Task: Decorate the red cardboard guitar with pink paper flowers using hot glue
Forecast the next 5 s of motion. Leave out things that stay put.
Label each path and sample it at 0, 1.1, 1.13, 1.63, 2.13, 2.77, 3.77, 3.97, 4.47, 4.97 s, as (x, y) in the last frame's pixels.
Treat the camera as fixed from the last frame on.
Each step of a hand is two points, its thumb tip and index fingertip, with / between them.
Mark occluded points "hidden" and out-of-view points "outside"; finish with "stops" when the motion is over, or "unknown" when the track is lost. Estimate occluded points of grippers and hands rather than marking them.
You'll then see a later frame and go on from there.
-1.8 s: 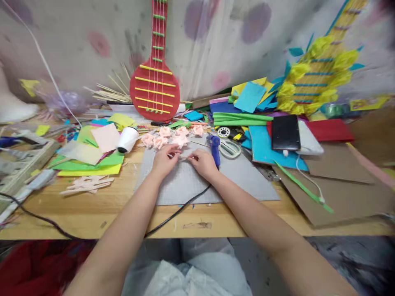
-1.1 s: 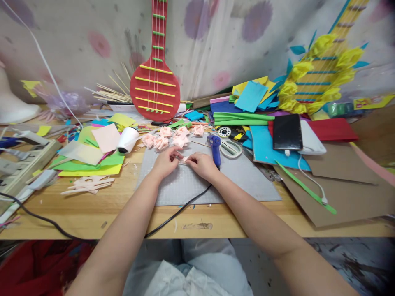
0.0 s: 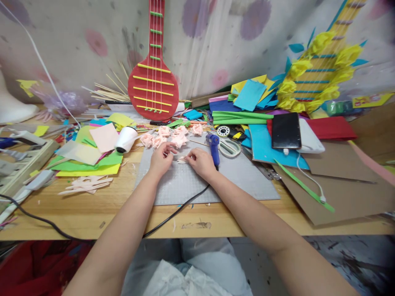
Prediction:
blue hot glue gun: (214, 146) (214, 146) (214, 146) (214, 146) (213, 143) (200, 142) (193, 147) (194, 147) (196, 145) (193, 148)
pink paper petal: (181, 159) (182, 155) (182, 155) (183, 155) (171, 149) (168, 147) (170, 145) stops
left hand: (170, 155)/(175, 145) (179, 154)/(180, 150) (179, 154)/(181, 150) (184, 155)/(182, 157) (176, 148)/(173, 150) (170, 145)/(168, 147) stops
right hand: (185, 157)/(188, 159) (185, 154)/(186, 157) (185, 154)/(186, 157) (184, 154)/(184, 154) (207, 139)/(221, 132) (193, 147)/(195, 144) (187, 153)/(188, 155) (187, 152)/(188, 154) (189, 151)/(190, 154) (186, 153)/(188, 156)

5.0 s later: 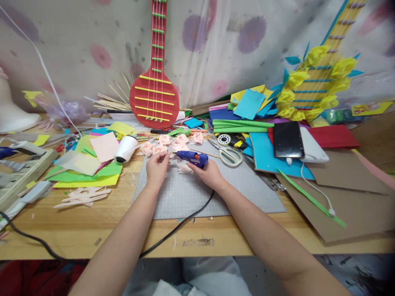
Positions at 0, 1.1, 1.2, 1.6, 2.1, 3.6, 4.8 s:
blue hot glue gun: (194, 158) (215, 150) (215, 150) (215, 154) stops
pink paper flower: (179, 147) (179, 147) (179, 147) (179, 147) (178, 152) (181, 160) (180, 159)
pink paper petal: (171, 154) (163, 152) (163, 152) (166, 153) (178, 159) hidden hidden
left hand: (171, 154)/(169, 154) (163, 153)/(160, 152) (162, 154)/(157, 151) (164, 156)/(155, 152) (178, 162)/(172, 157) (184, 167)/(172, 141) (186, 164)/(174, 142)
right hand: (187, 163)/(189, 165) (209, 155)/(213, 152) (209, 155)/(216, 148) (190, 162)/(189, 152) (184, 164)/(182, 162) (186, 154)/(189, 156) (183, 157)/(185, 158)

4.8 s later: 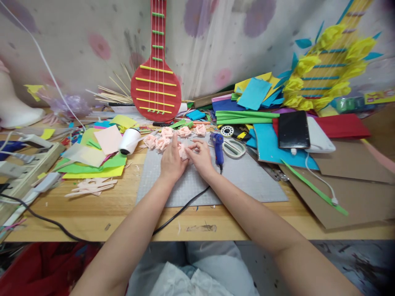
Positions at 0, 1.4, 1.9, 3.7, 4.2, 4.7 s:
blue hot glue gun: (218, 146) (218, 146) (218, 146) (215, 137) (207, 140) (204, 144)
pink paper flower: (183, 150) (184, 150) (183, 142) stops
pink paper petal: hidden hidden hidden (187, 162) (185, 163) (179, 152)
left hand: (189, 155)/(177, 133) (191, 154)/(176, 133) (184, 148)/(174, 124) (185, 162)/(183, 159) (185, 165)/(183, 160) (181, 153)/(177, 154)
right hand: (186, 149)/(188, 149) (187, 146)/(194, 139) (213, 137)/(215, 131) (208, 141)/(211, 136) (200, 147)/(202, 144) unknown

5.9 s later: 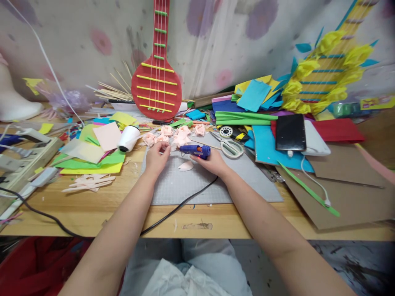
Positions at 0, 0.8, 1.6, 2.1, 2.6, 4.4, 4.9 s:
blue hot glue gun: (197, 150) (199, 149) (198, 150) (197, 151) (201, 148) (212, 140) (217, 141)
pink paper petal: (173, 148) (175, 149) (174, 148) (173, 148) (173, 147) (171, 145) (167, 142)
left hand: (170, 147)/(169, 147) (171, 148)/(171, 148) (170, 147)/(170, 148) (170, 147)/(170, 147) (169, 147)/(170, 146) (168, 145)/(167, 143) (163, 145)/(162, 143)
right hand: (191, 157)/(192, 153) (191, 155)/(193, 153) (191, 156)/(192, 152) (191, 157)/(194, 156) (193, 153)/(196, 153) (203, 144)/(205, 142) (210, 147)/(212, 143)

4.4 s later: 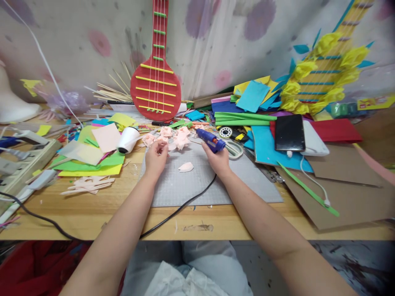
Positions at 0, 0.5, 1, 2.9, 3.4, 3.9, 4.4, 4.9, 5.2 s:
pink paper petal: (171, 146) (167, 144) (170, 145) (164, 143) (163, 144) (166, 132) (177, 134) (177, 138) (178, 138)
left hand: (168, 146)/(167, 145) (163, 146)/(161, 144) (166, 147)/(165, 144) (163, 147)/(161, 145) (168, 146)/(162, 144) (166, 133)/(163, 134) (179, 132)/(177, 132) (177, 139)/(175, 136) (181, 141)/(179, 135)

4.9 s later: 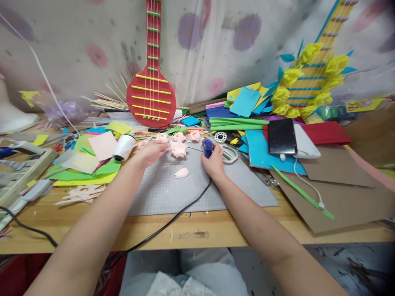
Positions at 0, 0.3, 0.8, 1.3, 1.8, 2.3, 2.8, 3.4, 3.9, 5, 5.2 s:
blue hot glue gun: (208, 147) (207, 147) (207, 147) (207, 147) (208, 148) (208, 147) (208, 148) (208, 148) (210, 143) (188, 158) (188, 158)
pink paper petal: (181, 173) (181, 173) (181, 173) (181, 173) (181, 173) (181, 173) (181, 173) (183, 172) (170, 157) (166, 156) (166, 157)
right hand: (204, 156)/(210, 144) (204, 156)/(209, 144) (204, 156)/(210, 144) (204, 156)/(209, 144) (204, 156)/(210, 144) (204, 156)/(210, 144) (204, 156)/(211, 144) (204, 157)/(208, 150) (205, 149)/(207, 145) (183, 164)/(184, 162) (183, 164)/(184, 162)

